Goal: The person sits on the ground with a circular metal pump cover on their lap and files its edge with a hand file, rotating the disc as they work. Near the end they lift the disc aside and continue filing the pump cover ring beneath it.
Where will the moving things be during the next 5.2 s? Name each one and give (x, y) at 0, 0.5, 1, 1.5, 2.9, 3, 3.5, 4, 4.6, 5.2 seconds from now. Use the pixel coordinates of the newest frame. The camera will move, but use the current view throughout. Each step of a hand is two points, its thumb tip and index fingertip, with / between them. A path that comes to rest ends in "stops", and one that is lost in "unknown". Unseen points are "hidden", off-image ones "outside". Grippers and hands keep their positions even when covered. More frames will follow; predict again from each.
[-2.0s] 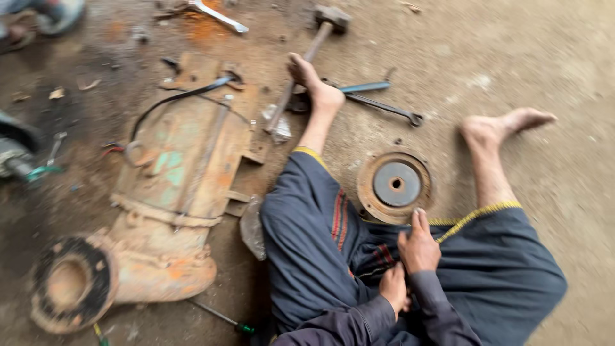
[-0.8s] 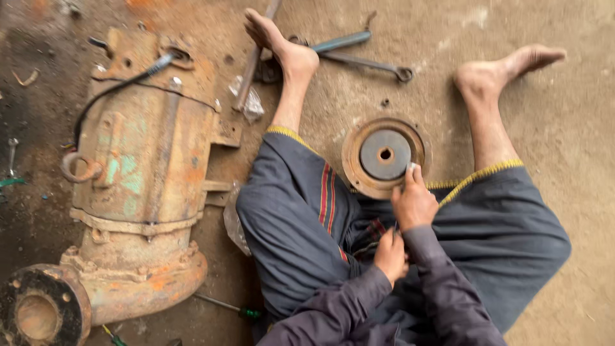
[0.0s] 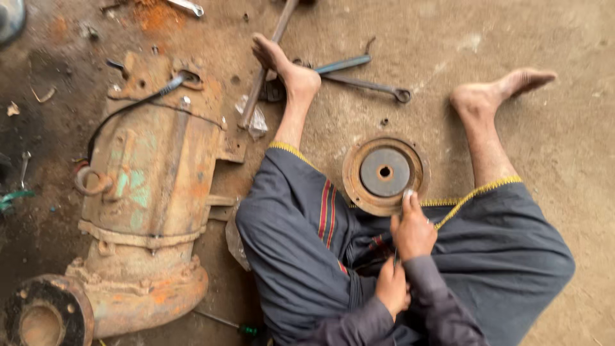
flat metal file with green handle: (400, 242) (398, 221) (386, 239) (388, 236) (375, 260) (387, 238) (399, 232) (405, 220) (405, 235) (408, 243)
left hand: (404, 238)/(414, 242) (398, 237)/(403, 235) (388, 247)/(395, 250) (390, 247)/(395, 247) (281, 5)/(294, 17) (341, 100)/(351, 105) (406, 239)/(415, 239) (407, 243)/(404, 237) (409, 246)/(408, 237) (414, 255)/(414, 251)
right hand: (391, 201)/(407, 169) (391, 188)/(411, 163) (386, 194)/(404, 170) (383, 199)/(401, 179) (375, 215)/(395, 188) (385, 207)/(406, 179) (391, 191)/(402, 166) (395, 186)/(404, 161) (395, 195)/(406, 171) (398, 198)/(406, 171)

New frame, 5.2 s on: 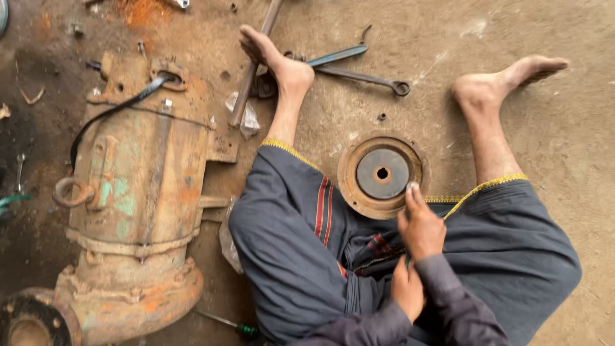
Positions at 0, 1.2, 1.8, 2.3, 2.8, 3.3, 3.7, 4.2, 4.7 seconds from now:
flat metal file with green handle: (408, 242) (412, 226) (411, 226) (409, 239) (405, 236) (404, 239) (406, 232) (407, 252) (402, 249)
left hand: (414, 253)/(415, 248) (415, 243)/(412, 232) (412, 242)/(407, 233) (413, 245)/(412, 235) (406, 241)/(405, 230) (409, 247)/(417, 244) (412, 244)/(407, 235) (410, 270)/(416, 274) (403, 269)/(409, 274)
right hand: (397, 197)/(405, 169) (400, 190)/(409, 163) (399, 192)/(409, 164) (400, 196)/(412, 168) (398, 190)/(413, 162) (395, 200)/(405, 172) (396, 199)/(407, 171) (402, 216)/(410, 194) (399, 215)/(412, 190)

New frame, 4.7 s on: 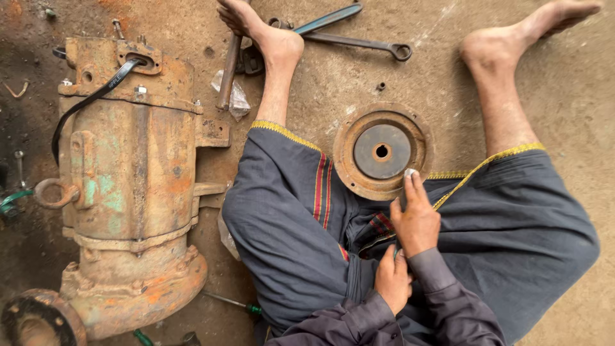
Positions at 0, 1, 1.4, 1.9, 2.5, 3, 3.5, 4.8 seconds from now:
flat metal file with green handle: (401, 231) (401, 216) (398, 230) (400, 222) (406, 217) (404, 221) (378, 224) (318, 166)
left hand: (403, 250)/(410, 254) (400, 243)/(405, 232) (400, 247)/(408, 239) (405, 236)/(412, 229) (411, 234)/(417, 227) (411, 226)/(417, 229) (375, 252)/(389, 256) (322, 171)/(338, 169)
right hand: (396, 196)/(410, 168) (395, 183)/(411, 156) (392, 191)/(407, 161) (396, 182)/(409, 154) (396, 176)/(410, 145) (398, 172)/(414, 147) (411, 150)/(418, 145) (344, 251)/(357, 234)

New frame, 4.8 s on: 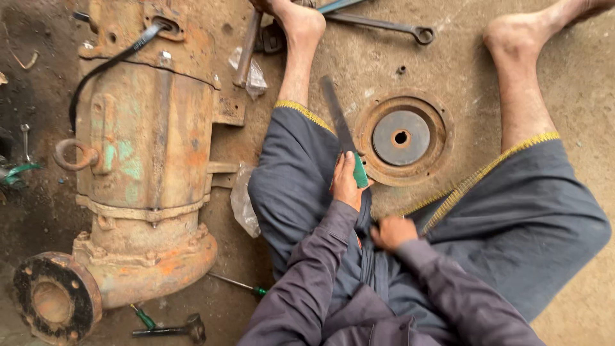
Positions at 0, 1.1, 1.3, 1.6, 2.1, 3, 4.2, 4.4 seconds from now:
flat metal file with green handle: (344, 135) (321, 131) (324, 131) (363, 155) (411, 202) (417, 195) (418, 195) (424, 172)
left hand: (349, 139)/(364, 138) (324, 145)/(340, 149) (327, 149)/(342, 154) (355, 187)/(365, 194) (409, 226)/(415, 239) (419, 217)/(425, 212) (422, 208)/(429, 201) (419, 194)/(418, 185)
right hand: (364, 223)/(376, 208) (392, 179)/(405, 156) (392, 182)/(407, 160) (410, 188)/(432, 164) (405, 170)/(430, 149) (410, 152)/(430, 133) (416, 149)/(431, 131) (418, 137)/(435, 126)

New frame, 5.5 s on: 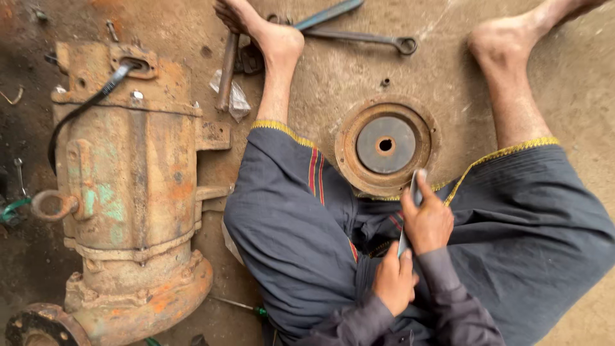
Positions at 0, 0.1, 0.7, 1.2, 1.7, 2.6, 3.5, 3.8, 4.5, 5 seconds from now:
flat metal file with green handle: (408, 221) (411, 210) (407, 211) (403, 207) (401, 212) (396, 209) (395, 206) (402, 212) (410, 194) (411, 202)
left hand: (409, 249)/(412, 248) (409, 249)/(412, 255) (407, 245)/(411, 251) (402, 241)/(408, 241) (405, 237)/(408, 236) (390, 243)/(392, 248) (392, 240)/(393, 241) (404, 239)/(407, 237) (413, 229)/(416, 231) (415, 230)/(418, 230)
right hand: (404, 181)/(419, 166) (404, 182)/(420, 166) (400, 181)/(414, 163) (398, 174)/(414, 156) (396, 172)/(412, 154) (391, 179)/(408, 163) (392, 174)/(411, 156) (397, 170)/(413, 151) (401, 160)/(414, 142) (399, 160)/(412, 142)

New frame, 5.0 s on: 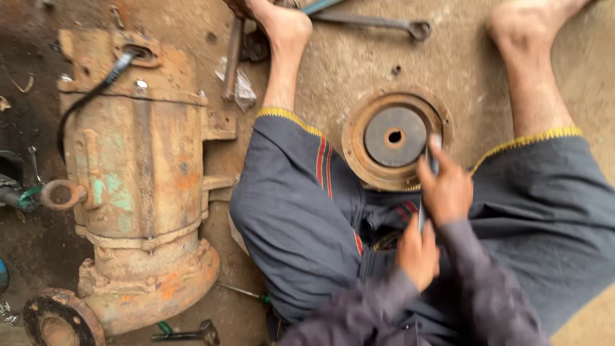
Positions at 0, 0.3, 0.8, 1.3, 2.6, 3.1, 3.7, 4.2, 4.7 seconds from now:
flat metal file with green handle: (426, 190) (426, 179) (423, 209) (424, 191) (415, 204) (412, 210) (416, 201) (425, 208) (425, 207)
left hand: (429, 220)/(433, 220) (433, 215)/(434, 219) (428, 228)/(437, 224) (429, 224)/(434, 227) (414, 233)/(417, 222) (415, 233)/(422, 232) (416, 236)/(423, 236) (430, 231)/(438, 233) (432, 231)/(438, 228)
right hand: (414, 147)/(428, 127) (415, 139)/(429, 118) (412, 157)/(427, 135) (413, 154)/(427, 133) (410, 175)/(424, 147) (407, 175)/(419, 149) (410, 174)/(422, 148) (415, 166)/(423, 141) (414, 163)/(419, 143)

